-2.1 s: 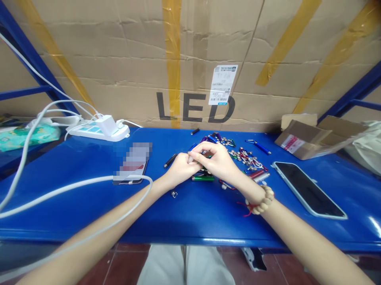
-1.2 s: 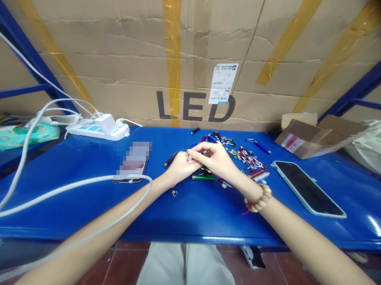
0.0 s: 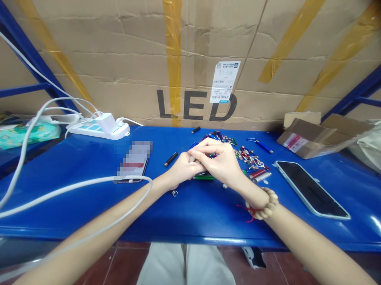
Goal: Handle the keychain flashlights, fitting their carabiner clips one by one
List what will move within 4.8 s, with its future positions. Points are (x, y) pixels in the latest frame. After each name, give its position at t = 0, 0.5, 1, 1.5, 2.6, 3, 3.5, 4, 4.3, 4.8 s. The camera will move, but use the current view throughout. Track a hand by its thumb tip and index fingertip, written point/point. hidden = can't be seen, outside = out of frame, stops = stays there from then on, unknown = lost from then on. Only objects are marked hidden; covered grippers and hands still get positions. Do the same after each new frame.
silver keychain flashlight: (192, 158) (191, 159) (192, 155) (197, 148) (198, 145) (198, 144) (199, 145) (204, 152) (199, 150) (194, 150)
left hand: (208, 167)/(207, 161) (208, 172)/(206, 165) (208, 160)/(208, 159) (198, 141)/(201, 153) (202, 140)/(203, 144) (202, 139)/(201, 148) (207, 141)/(202, 153) (209, 145)/(203, 161) (208, 144)/(205, 152) (205, 148)/(203, 149)
right hand: (191, 151)/(190, 161) (191, 152)/(191, 163) (192, 148)/(192, 153) (204, 135)/(202, 137) (203, 135)/(199, 134) (202, 137)/(200, 136) (201, 136)/(200, 141) (202, 140)/(210, 159) (206, 144)/(219, 156) (201, 138)/(202, 142)

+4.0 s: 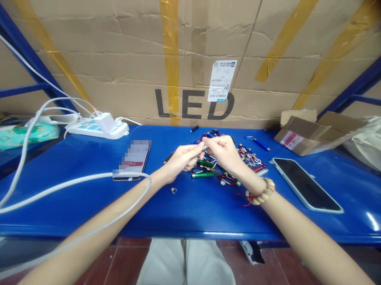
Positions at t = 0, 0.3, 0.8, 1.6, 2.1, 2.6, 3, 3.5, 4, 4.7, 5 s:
silver keychain flashlight: (201, 150) (197, 148) (191, 148) (193, 143) (191, 156) (189, 155) (189, 155) (187, 155) (188, 155) (184, 149) (185, 150)
left hand: (206, 142)/(200, 159) (205, 142)/(203, 150) (203, 146)/(201, 147) (202, 145)/(204, 139) (199, 161)/(195, 163) unknown
right hand: (200, 138)/(207, 157) (203, 142)/(216, 154) (198, 136)/(200, 140) (196, 139)/(192, 137) (189, 149)/(190, 151) (187, 148)/(188, 149) (187, 148)/(189, 153) (183, 148)/(185, 155) (184, 147)/(185, 154) (196, 139)/(191, 142) (198, 137)/(191, 142)

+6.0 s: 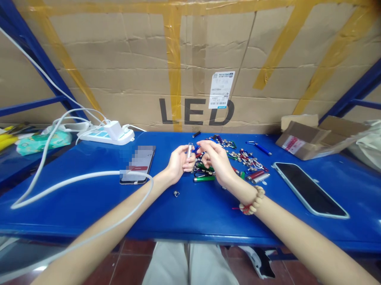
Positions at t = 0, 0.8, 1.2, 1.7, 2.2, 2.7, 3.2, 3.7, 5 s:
silver keychain flashlight: (189, 152) (192, 153) (193, 152) (182, 138) (177, 151) (176, 149) (176, 152) (181, 152) hidden
left hand: (189, 146)/(193, 152) (198, 144)/(191, 151) (199, 142)/(193, 151) (187, 134)/(185, 141) (182, 152)/(185, 148) (178, 150)/(182, 147) (178, 154)/(182, 150) (183, 153)/(182, 147) (181, 151)/(184, 145)
right hand: (200, 141)/(197, 144) (197, 143)/(195, 145) (197, 144)/(195, 146) (226, 124)/(219, 121) (228, 141)/(223, 134) (228, 143)/(225, 140) (229, 138)/(230, 129) (231, 139)/(230, 132) (218, 146)/(219, 143)

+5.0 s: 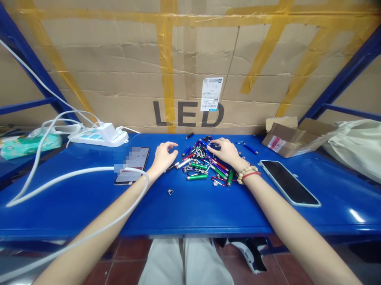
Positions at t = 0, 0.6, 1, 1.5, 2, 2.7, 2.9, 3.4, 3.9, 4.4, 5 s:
blue keychain flashlight: (211, 146) (208, 139) (185, 154) (190, 148) (189, 148) (189, 150) (189, 149) (190, 146) (190, 147) (179, 142) (186, 149)
left hand: (175, 151)/(177, 146) (181, 151)/(184, 146) (195, 155)/(193, 158) (193, 143)/(193, 153) (190, 145)/(188, 155) (190, 145)/(187, 155) (191, 146)/(188, 155) (190, 146)/(190, 150) (195, 150)/(195, 152) (183, 142)/(184, 144) (190, 149)/(189, 149)
right hand: (210, 147)/(211, 144) (212, 135)/(213, 136) (191, 152)/(186, 147) (195, 144)/(190, 144) (190, 153)/(186, 152) (191, 154)/(187, 155) (191, 152)/(189, 156) (194, 145)/(189, 143) (195, 145)/(191, 141) (213, 140)/(209, 138) (202, 141)/(201, 144)

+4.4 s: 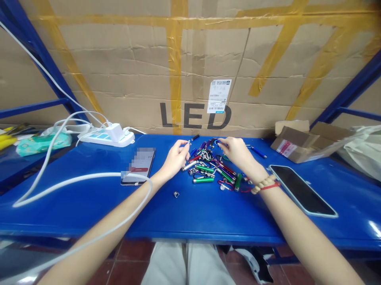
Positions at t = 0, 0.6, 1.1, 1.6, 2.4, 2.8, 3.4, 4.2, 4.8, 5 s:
blue keychain flashlight: (185, 144) (192, 151) (193, 153) (191, 158) (191, 151) (187, 149) (189, 152) (191, 155) hidden hidden
small metal carabiner clip: hidden hidden hidden hidden hidden hidden hidden hidden (227, 175) (226, 158)
left hand: (190, 144)/(191, 146) (197, 152)/(196, 151) (196, 154)/(198, 155) (191, 165)/(187, 166) (205, 160)/(191, 158) (201, 156)/(193, 152) unknown
right hand: (220, 143)/(216, 141) (209, 143)/(207, 146) (196, 150)/(195, 148) (194, 152)/(189, 154) (221, 141)/(219, 141) (224, 144)/(220, 142) (194, 161)/(190, 152) (219, 150)/(218, 149) (231, 178)/(227, 173) (230, 162)/(227, 160)

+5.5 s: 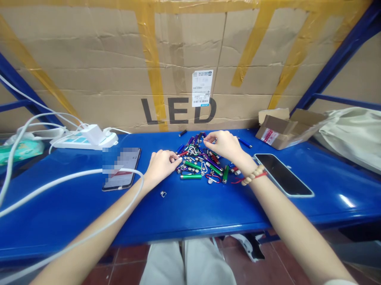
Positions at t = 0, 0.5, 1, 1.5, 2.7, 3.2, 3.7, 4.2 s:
black keychain flashlight: hidden hidden hidden hidden (189, 141) (186, 149) (187, 152) (189, 159)
left hand: (182, 159)/(180, 162) (182, 159)/(179, 154) (179, 158)/(180, 151) (180, 157)/(182, 152) (183, 149)/(182, 139) (190, 148)/(188, 160) (186, 152)/(180, 150) (186, 160)/(190, 159)
right hand: (206, 143)/(204, 143) (198, 157)/(196, 152) (210, 136)/(209, 136) (206, 144)/(199, 140) (195, 136)/(193, 138) (182, 141)/(178, 144) (189, 156)/(185, 154) (190, 166)/(186, 158)

